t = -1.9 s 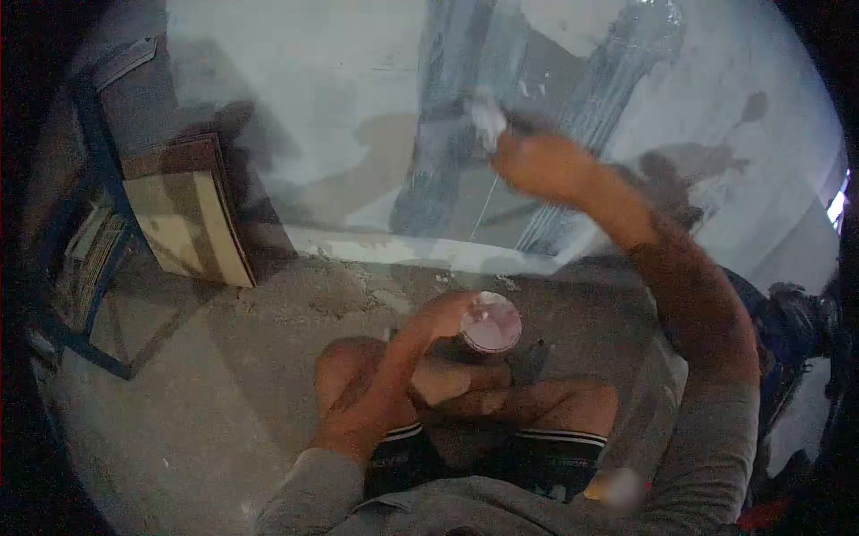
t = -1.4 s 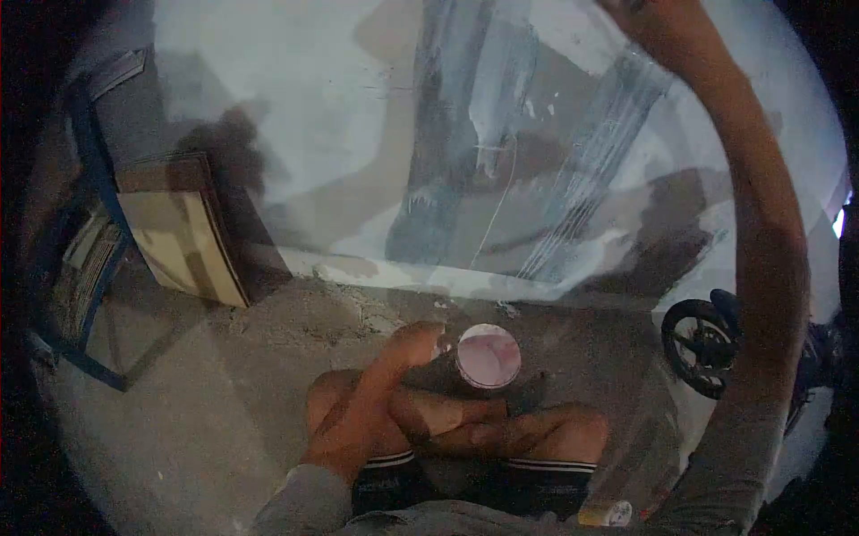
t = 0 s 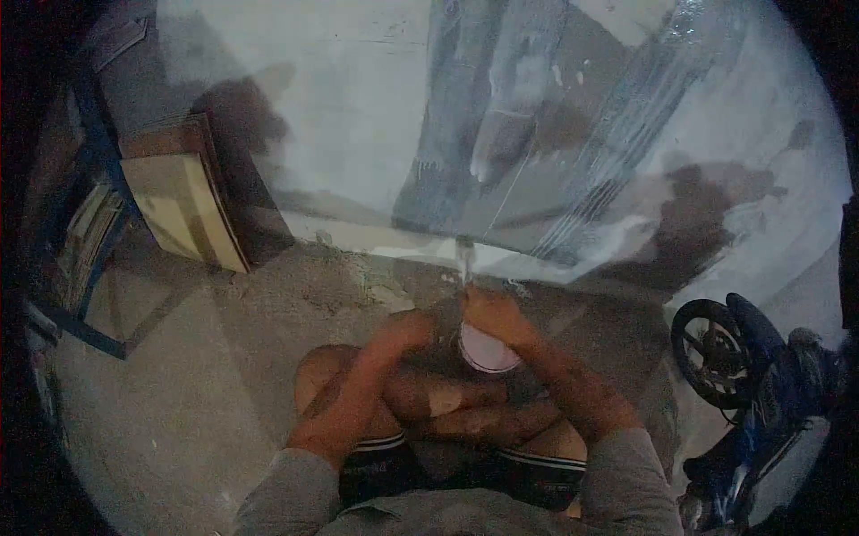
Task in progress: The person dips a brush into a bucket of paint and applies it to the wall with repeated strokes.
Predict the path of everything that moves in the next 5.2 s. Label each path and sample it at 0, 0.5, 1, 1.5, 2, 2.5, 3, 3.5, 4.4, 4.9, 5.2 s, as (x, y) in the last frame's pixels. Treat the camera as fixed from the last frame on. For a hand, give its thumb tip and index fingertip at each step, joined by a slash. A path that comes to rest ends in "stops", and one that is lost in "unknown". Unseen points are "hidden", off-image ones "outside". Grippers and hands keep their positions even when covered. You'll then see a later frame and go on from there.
paint brush: (466, 261) (463, 250) (486, 191) (490, 219) (468, 284) (459, 261) (552, 154) (486, 269) (494, 278) (671, 60) (545, 181)
left hand: (428, 343)/(424, 328) (427, 336)/(429, 325) (437, 347)/(430, 329) (435, 348)/(433, 335) (435, 353)/(427, 346) (443, 353)/(436, 341) (451, 350)/(442, 341) (435, 354)/(432, 348) (445, 356)/(441, 344) (452, 358)/(446, 345) (451, 361)/(441, 346)
right hand: (468, 303)/(472, 289) (488, 303)/(470, 283) (517, 265)/(495, 238) (516, 269)/(500, 249) (478, 323)/(474, 312) (482, 304)/(469, 283) (556, 233)/(542, 207) (498, 307)/(490, 294) (505, 315)/(496, 299) (679, 99)/(667, 63) (578, 242)/(571, 228)

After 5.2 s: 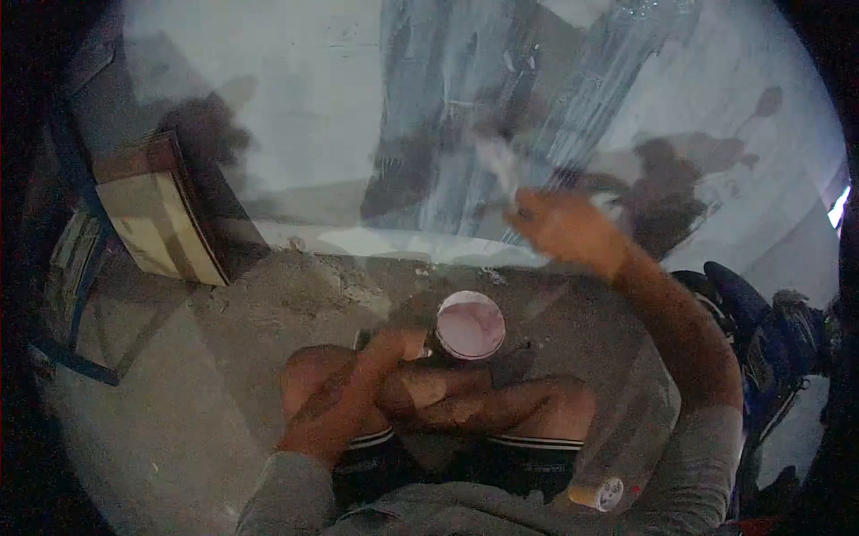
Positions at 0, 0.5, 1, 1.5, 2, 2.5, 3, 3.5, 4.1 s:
paint brush: (501, 163) (515, 141) (530, 115) (527, 174) (628, 36) (638, 69) (508, 240) (501, 245) (520, 222)
right hand: (539, 220)/(531, 207) outside (577, 157)/(559, 138) (553, 232)/(551, 210) (647, 107)/(634, 76) (649, 117)/(639, 86) (519, 281)/(515, 268) (506, 293)/(500, 275) (519, 287)/(517, 266)

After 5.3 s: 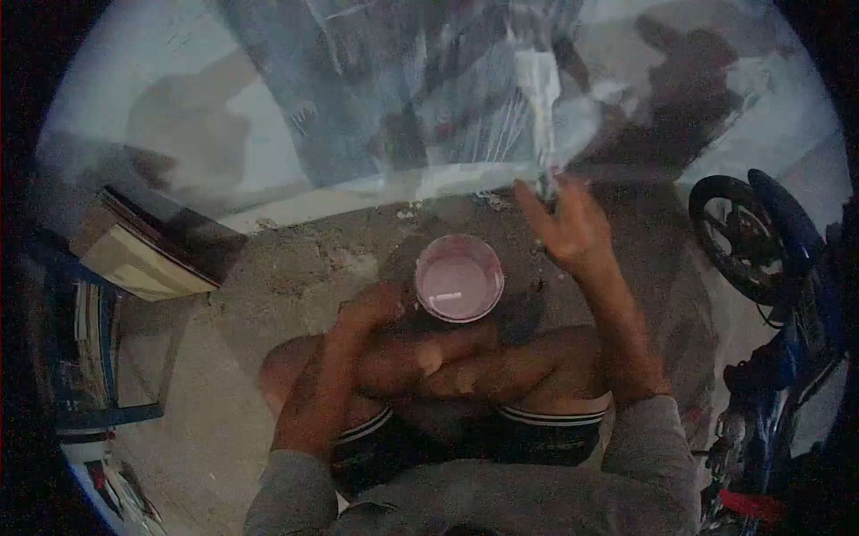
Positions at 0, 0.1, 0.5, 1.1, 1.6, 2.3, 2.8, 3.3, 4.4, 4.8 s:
paint brush: (540, 96) (514, 126) (507, 197) (505, 212) (635, 139) (565, 230) (541, 246) (457, 217) (564, 188) (330, 229)
left hand: (404, 312)/(402, 296) (405, 312)/(402, 296) (398, 313)/(395, 298) (404, 315)/(395, 300) (400, 312)/(399, 301) (404, 318)/(396, 304) (400, 317)/(399, 301) (404, 318)/(405, 304) (394, 310)/(392, 300) (387, 308)/(381, 301)
right hand: (528, 207)/(535, 175) (517, 224)/(523, 192) (528, 248)/(512, 232) (525, 263)/(513, 252) (642, 202)/(648, 185) (606, 232)/(599, 239) (573, 258)/(569, 257) (500, 258)/(503, 246) (533, 242)/(546, 232) (366, 272)/(368, 264)

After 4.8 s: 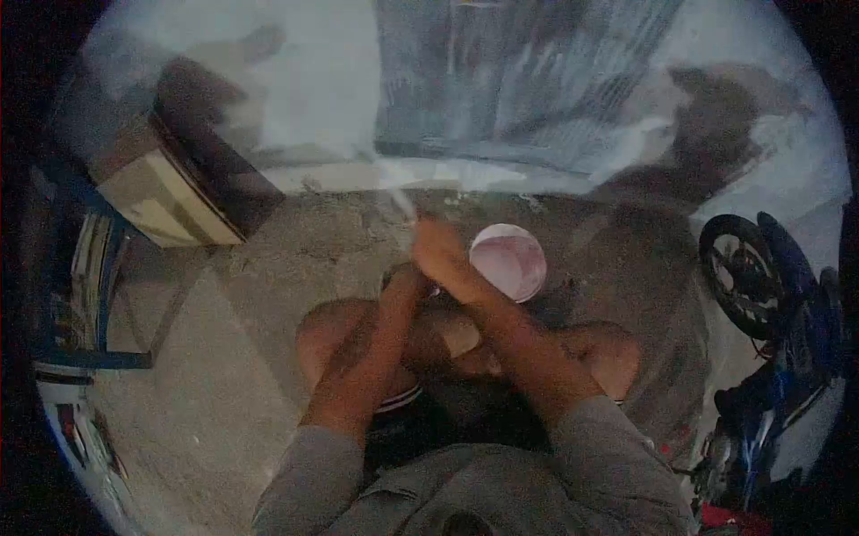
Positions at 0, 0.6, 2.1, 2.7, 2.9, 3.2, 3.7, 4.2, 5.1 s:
paint brush: (399, 194) (352, 193) (534, 281) (590, 260) (566, 273) (554, 245) (426, 175) (589, 196) (617, 202)
left hand: (425, 286)/(419, 278) (424, 286)/(422, 283) (438, 292)/(434, 285) (437, 291)/(436, 289) (445, 298)/(436, 285) (441, 293)/(442, 285) (439, 294)/(439, 279) (448, 294)/(444, 290) (452, 289)/(449, 279)
right hand: (428, 241)/(429, 235) (387, 236)/(393, 229) (588, 304)/(594, 300) (641, 279)/(640, 269) (632, 300)/(626, 284) (612, 287)/(612, 269) (445, 211)/(456, 211) (574, 232)/(579, 235) (596, 230)/(593, 234)

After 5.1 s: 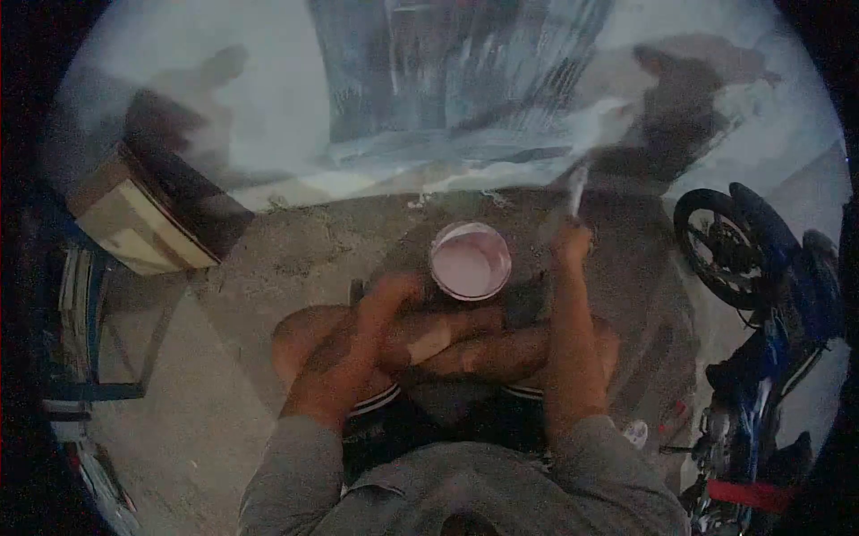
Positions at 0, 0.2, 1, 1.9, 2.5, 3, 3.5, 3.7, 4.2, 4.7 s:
paint brush: (577, 188) (430, 202) (558, 172) (511, 178) (480, 174) (373, 183) (594, 179) (547, 175) (451, 141) (378, 150)
right hand: (558, 218)/(556, 223) (416, 243)/(434, 238) (543, 198)/(543, 212) (501, 211)/(511, 204) (487, 216)/(495, 217) (393, 225)/(397, 207) (569, 219)/(577, 208) (528, 209)/(535, 197) (465, 215)/(469, 183) (395, 218)/(403, 184)

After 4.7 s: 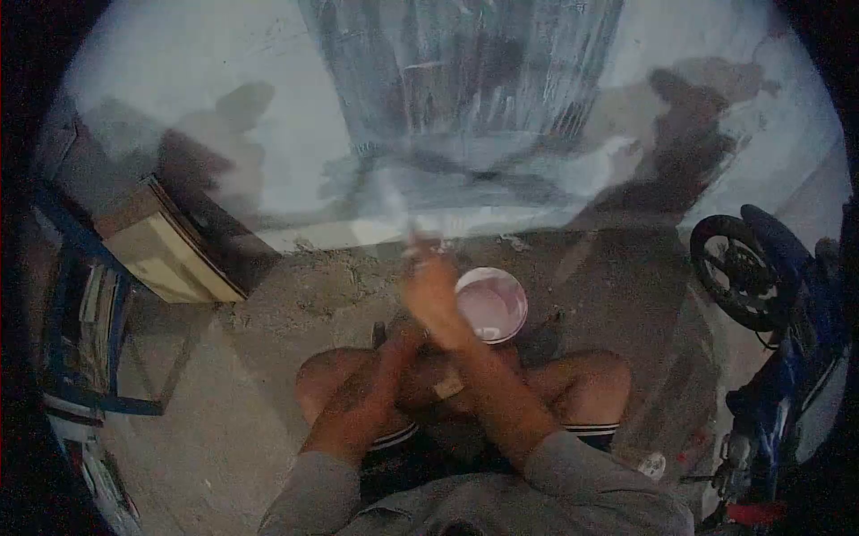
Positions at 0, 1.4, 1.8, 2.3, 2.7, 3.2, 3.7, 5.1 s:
paint brush: (397, 204) (589, 187) (363, 179) (541, 217) (541, 187) (486, 132) (326, 147) (542, 152)
left hand: (439, 339)/(437, 327) (449, 336)/(445, 325) (442, 336)/(436, 324) (460, 292)/(456, 279) (528, 233)/(520, 231) (481, 175)/(458, 163) (349, 220)/(330, 203) (524, 215)/(521, 212)
right hand: (414, 267)/(422, 236) (560, 235)/(569, 220) (394, 249)/(397, 202) (524, 290)/(553, 258) (515, 334)/(522, 301) (522, 347)/(530, 307) (517, 360)/(519, 316) (514, 362)/(517, 325)

